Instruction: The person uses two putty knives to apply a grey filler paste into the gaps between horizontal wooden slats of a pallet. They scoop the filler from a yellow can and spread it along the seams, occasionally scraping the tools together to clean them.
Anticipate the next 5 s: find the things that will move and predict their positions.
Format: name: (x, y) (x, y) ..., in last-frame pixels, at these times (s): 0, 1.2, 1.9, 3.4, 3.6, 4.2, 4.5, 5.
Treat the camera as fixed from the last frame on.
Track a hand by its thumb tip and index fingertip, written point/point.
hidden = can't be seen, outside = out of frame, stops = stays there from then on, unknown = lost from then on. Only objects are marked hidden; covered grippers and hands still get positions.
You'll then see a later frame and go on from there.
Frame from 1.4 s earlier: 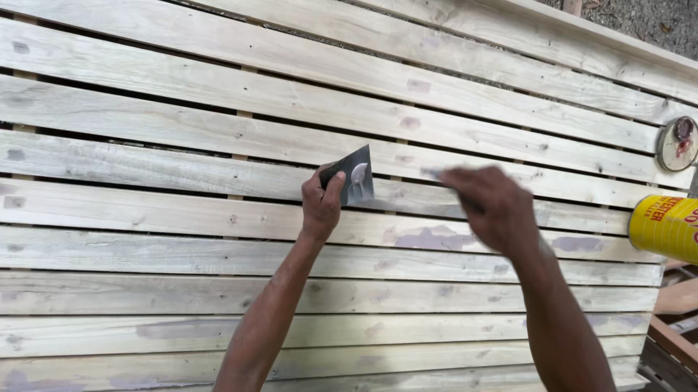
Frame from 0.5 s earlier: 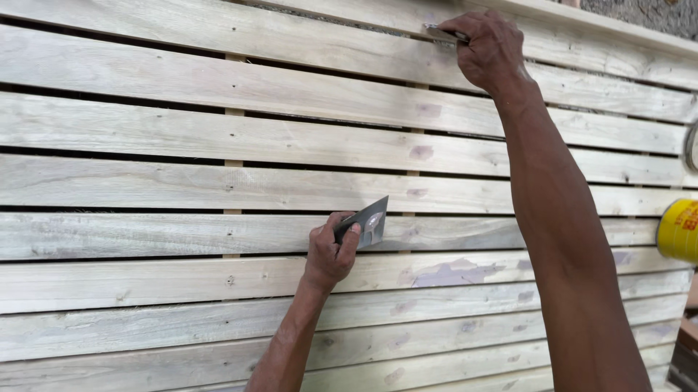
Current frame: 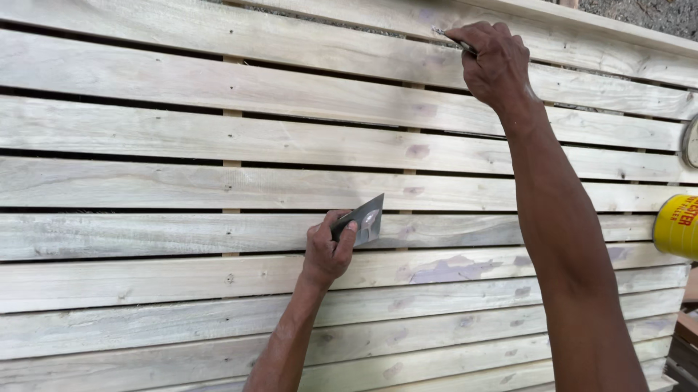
wide metal putty knife: (361, 222) (336, 254) outside outside outside outside outside outside
smaller metal putty knife: (456, 40) (400, 263) outside outside outside outside outside outside
left hand: (351, 223)/(352, 218) (316, 258)/(322, 255) outside outside outside outside outside outside
right hand: (470, 50)/(450, 40) (402, 270)/(403, 250) outside outside outside outside outside outside

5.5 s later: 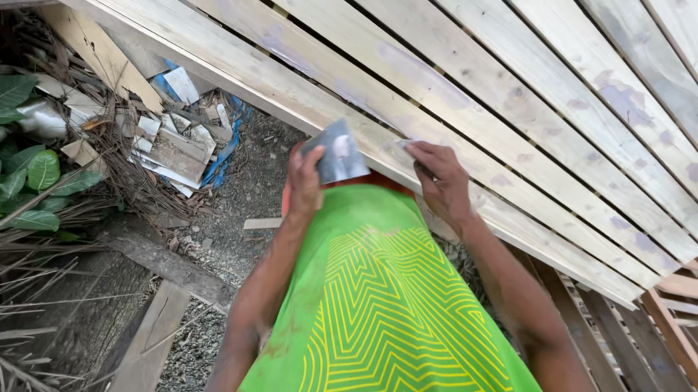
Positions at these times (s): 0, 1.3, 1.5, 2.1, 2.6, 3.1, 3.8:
wide metal putty knife: (333, 155) (361, 88) (357, 86) (351, 97) (347, 105) (355, 98) (361, 90)
smaller metal putty knife: (413, 151) (457, 152) (460, 153) (467, 138) (476, 133) (484, 113) (490, 118)
left hand: (319, 153)/(326, 148) (349, 76)/(355, 71) (342, 74)/(349, 73) (335, 89)/(343, 90) (338, 89)/(345, 84) (342, 87)/(351, 83) (346, 84)/(355, 83)
right hand: (413, 173)/(405, 151) (439, 168)/(444, 140) (438, 167)/(446, 138) (439, 163)/(450, 132) (459, 146)/(465, 118) (465, 127)/(468, 98) (468, 143)/(468, 112)

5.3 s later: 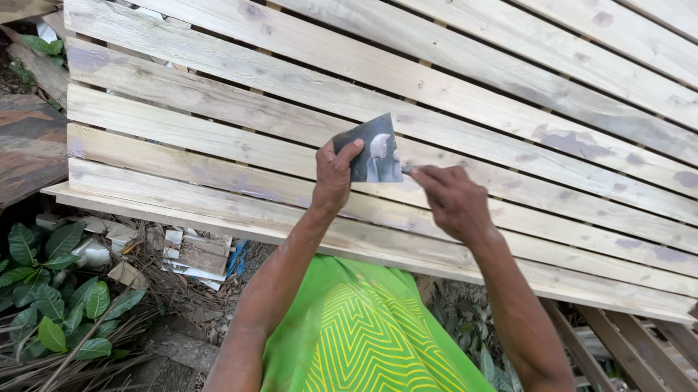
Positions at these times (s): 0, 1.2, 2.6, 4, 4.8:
wide metal putty knife: (370, 151) (328, 120) (331, 92) (331, 100) (343, 90)
smaller metal putty knife: (413, 171) (420, 79) (433, 37) (451, 9) (446, 14)
left hand: (358, 140)/(364, 139) (314, 112)/(318, 111) (321, 88)/(324, 96) (324, 91)/(328, 95) (327, 81)/(333, 84)
right hand: (426, 184)/(414, 167) (424, 100)/(413, 78) (437, 64)/(429, 40) (460, 30)/(449, 5) (448, 30)/(433, 12)

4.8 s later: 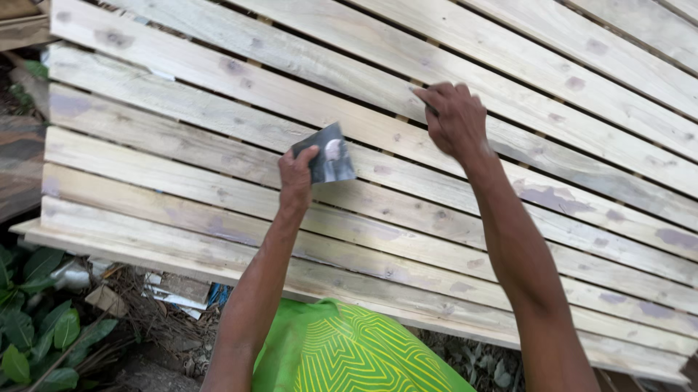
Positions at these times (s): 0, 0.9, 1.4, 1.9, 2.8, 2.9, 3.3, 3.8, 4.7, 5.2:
wide metal putty knife: (326, 156) (374, 139) (346, 117) (348, 112) (346, 105) (346, 100) (344, 99) (347, 100) (324, 107) (327, 210)
smaller metal putty knife: (422, 97) (388, 189) (448, 52) (449, 40) outside outside outside outside (423, 24) (378, 217)
left hand: (311, 149)/(317, 150) (356, 132)/(363, 122) (334, 106)/(335, 110) (334, 103)/(336, 107) (332, 93)/(334, 97) (332, 93)/(335, 96) (330, 90)/(332, 92) (334, 95)/(336, 97) (307, 101)/(314, 92) (307, 218)/(320, 193)
right hand: (424, 110)/(410, 94) (407, 198)/(388, 187) (461, 68)/(447, 49) (459, 54)/(448, 37) (474, 3)/outside outside outside outside (425, 35)/(421, 5) (384, 237)/(372, 234)

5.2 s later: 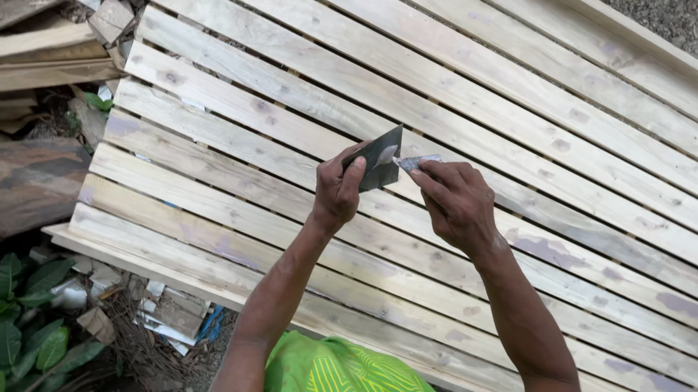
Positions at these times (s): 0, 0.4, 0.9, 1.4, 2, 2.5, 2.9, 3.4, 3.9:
wide metal putty knife: (375, 160) (365, 129) (273, 19) (266, 18) (267, 16) (266, 22) (264, 19) (267, 26) (267, 31)
smaller metal putty knife: (421, 164) (368, 156) outside outside outside outside outside outside outside
left hand: (359, 161)/(371, 147) (345, 122)/(358, 112) (252, 7)/(262, 19) (246, 6)/(253, 21) (247, 9)/(255, 21) (248, 7)/(257, 18) (245, 8)/(254, 20) (249, 18)/(257, 30) (248, 19)/(258, 31)
right hand: (421, 188)/(415, 175) (371, 184)/(355, 170) outside outside outside outside outside outside outside

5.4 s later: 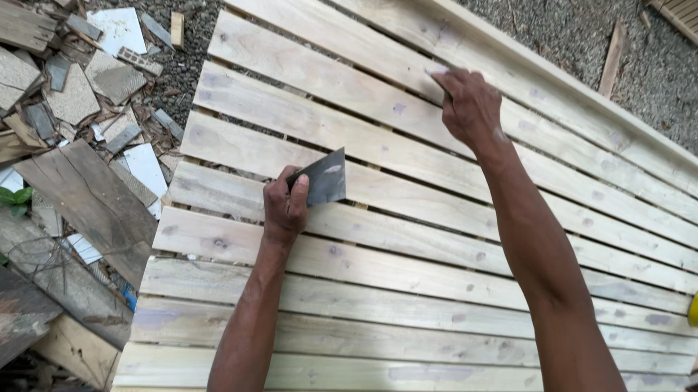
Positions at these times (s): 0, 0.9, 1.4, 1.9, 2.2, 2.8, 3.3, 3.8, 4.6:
wide metal putty knife: (321, 180) (324, 213) (313, 383) outside outside (280, 350) (311, 298) stops
smaller metal putty knife: (440, 79) (390, 246) outside (379, 366) (378, 366) (326, 364) (282, 120) (252, 77) hidden
left hand: (302, 172)/(306, 176) (307, 204)/(315, 197) (291, 378)/(306, 364) outside/(321, 371) outside/(234, 374) (253, 364)/(257, 334) (299, 290)/(297, 287) stops
right hand: (448, 90)/(432, 73) (391, 252)/(394, 246) outside (373, 366)/(386, 351) (375, 367)/(379, 372) (341, 381)/(313, 391) (304, 122)/(282, 119) (272, 74)/(256, 73) unknown

